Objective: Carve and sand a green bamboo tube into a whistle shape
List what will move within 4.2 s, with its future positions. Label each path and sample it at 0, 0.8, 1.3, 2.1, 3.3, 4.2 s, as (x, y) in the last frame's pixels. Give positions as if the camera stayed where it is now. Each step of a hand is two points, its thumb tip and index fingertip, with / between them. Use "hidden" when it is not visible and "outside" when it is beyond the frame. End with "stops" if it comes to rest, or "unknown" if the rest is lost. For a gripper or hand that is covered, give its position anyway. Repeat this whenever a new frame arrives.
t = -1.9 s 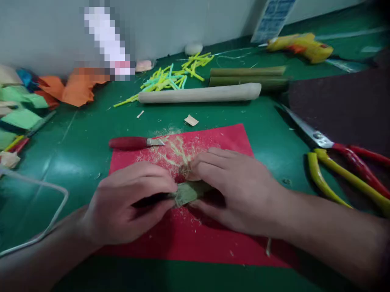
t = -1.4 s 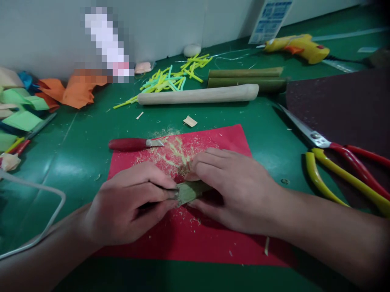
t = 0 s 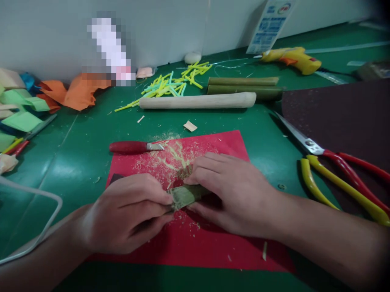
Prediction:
green bamboo tube: (191, 194) (197, 189) (195, 190) (203, 176) (198, 177) (200, 175)
dark sandpaper strip: (118, 179) (120, 174) (114, 177) (109, 176) (108, 175) (115, 172)
left hand: (174, 208)/(177, 210) (171, 206)/(173, 208) (170, 204)/(173, 210) (174, 186)/(175, 181) (172, 180)/(174, 179) (176, 180)/(180, 182)
right hand: (193, 201)/(191, 188) (195, 195)/(192, 185) (193, 197)/(193, 186) (197, 181)/(198, 172) stops

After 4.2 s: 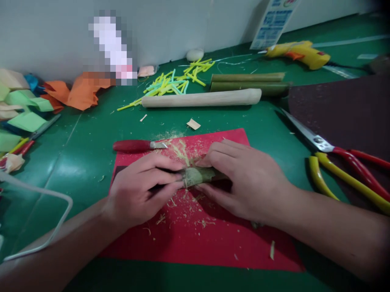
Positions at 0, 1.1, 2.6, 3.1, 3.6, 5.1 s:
green bamboo tube: (205, 174) (209, 177) (201, 181) (197, 177) (199, 176) (196, 173)
dark sandpaper strip: (120, 171) (128, 168) (149, 186) (148, 189) (121, 169) (116, 165)
left hand: (180, 179)/(184, 181) (181, 180)/(183, 183) (175, 177)/(177, 181) (171, 181)/(175, 182) (169, 187)/(175, 186) (174, 175)/(179, 178)

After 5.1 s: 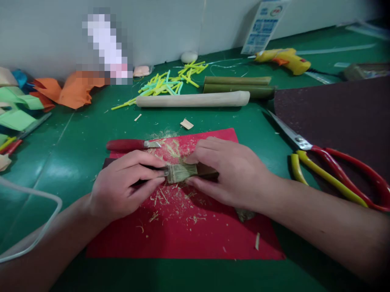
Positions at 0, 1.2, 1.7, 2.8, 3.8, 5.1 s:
green bamboo tube: (189, 170) (198, 168) (189, 169) (186, 168) (184, 167) (192, 171)
dark sandpaper strip: (110, 163) (124, 160) (110, 164) (112, 163) (108, 165) hidden
left hand: (168, 172)/(172, 175) (174, 178)/(178, 178) (171, 177)/(176, 175) (165, 182)/(170, 180) (167, 169)/(173, 166) (172, 170)/(171, 171)

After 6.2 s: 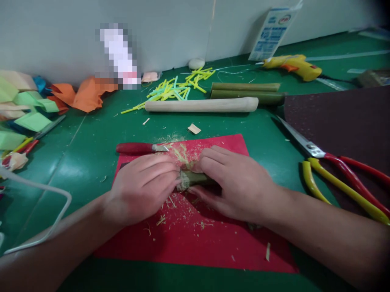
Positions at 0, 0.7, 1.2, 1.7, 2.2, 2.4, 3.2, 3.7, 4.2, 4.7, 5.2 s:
dark sandpaper strip: (120, 169) (115, 174) (114, 180) (114, 177) (111, 184) (111, 181) (114, 182) (112, 181) (112, 178) (114, 180) (118, 177)
left hand: (180, 179)/(178, 177) (176, 182)/(178, 180) (177, 184)/(182, 181) (177, 183)/(181, 180) (174, 187)/(180, 183) (173, 183)/(180, 180) (177, 185)/(181, 179) (177, 176)/(178, 174) (177, 176)/(181, 169) (179, 182)/(177, 172) (182, 182)/(182, 169)
right hand: (192, 185)/(200, 179) (192, 186)/(198, 178) (193, 184)/(198, 178) (192, 183)/(198, 176) (192, 184)/(198, 177) (192, 183)/(198, 175) (192, 183)/(197, 176) (192, 182)/(197, 174) (191, 180)/(193, 171) (191, 179)/(196, 174) (192, 181)/(194, 174)

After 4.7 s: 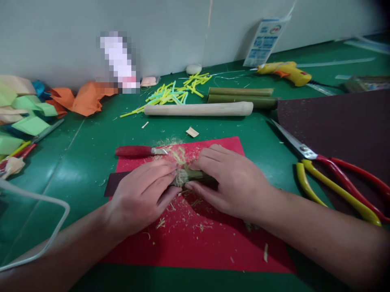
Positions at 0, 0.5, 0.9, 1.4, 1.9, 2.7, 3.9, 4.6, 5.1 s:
green bamboo tube: (194, 175) (194, 178) stops
dark sandpaper strip: (114, 183) (118, 181) (117, 185) (115, 175) (112, 177) (114, 182) (114, 180) stops
left hand: (179, 185)/(176, 175) (181, 184)/(181, 172) (180, 187)/(179, 177) (175, 181)/(179, 173) (170, 179)/(174, 176) (173, 182)/(178, 178) (173, 186)/(179, 181) (172, 188)/(180, 184) (170, 189)/(178, 187)
right hand: (190, 182)/(195, 176) (191, 184)/(193, 177) (190, 183)/(194, 177) (190, 185)/(193, 177) (190, 187)/(193, 177) stops

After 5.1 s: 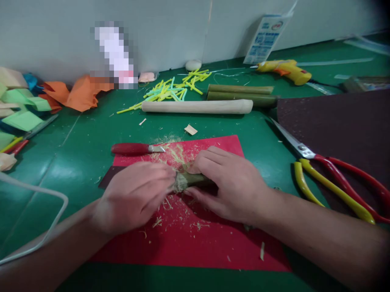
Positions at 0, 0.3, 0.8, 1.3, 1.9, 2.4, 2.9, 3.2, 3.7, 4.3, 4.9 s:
green bamboo tube: (194, 179) (196, 180) (197, 184) (198, 185) (201, 185) (197, 184) stops
dark sandpaper strip: (108, 177) (104, 175) (114, 175) (115, 181) (120, 177) (115, 179) (116, 177) (114, 177) (120, 174) (117, 179) (115, 175)
left hand: (167, 188)/(176, 186) (162, 176)/(169, 169) (170, 191)/(179, 185) (176, 189)/(183, 184) (177, 191)/(183, 185) (176, 187)/(182, 183) (174, 186)/(182, 183) (175, 185)/(182, 182) (177, 187)/(183, 184) (175, 185)/(181, 186) (176, 183)/(180, 184)

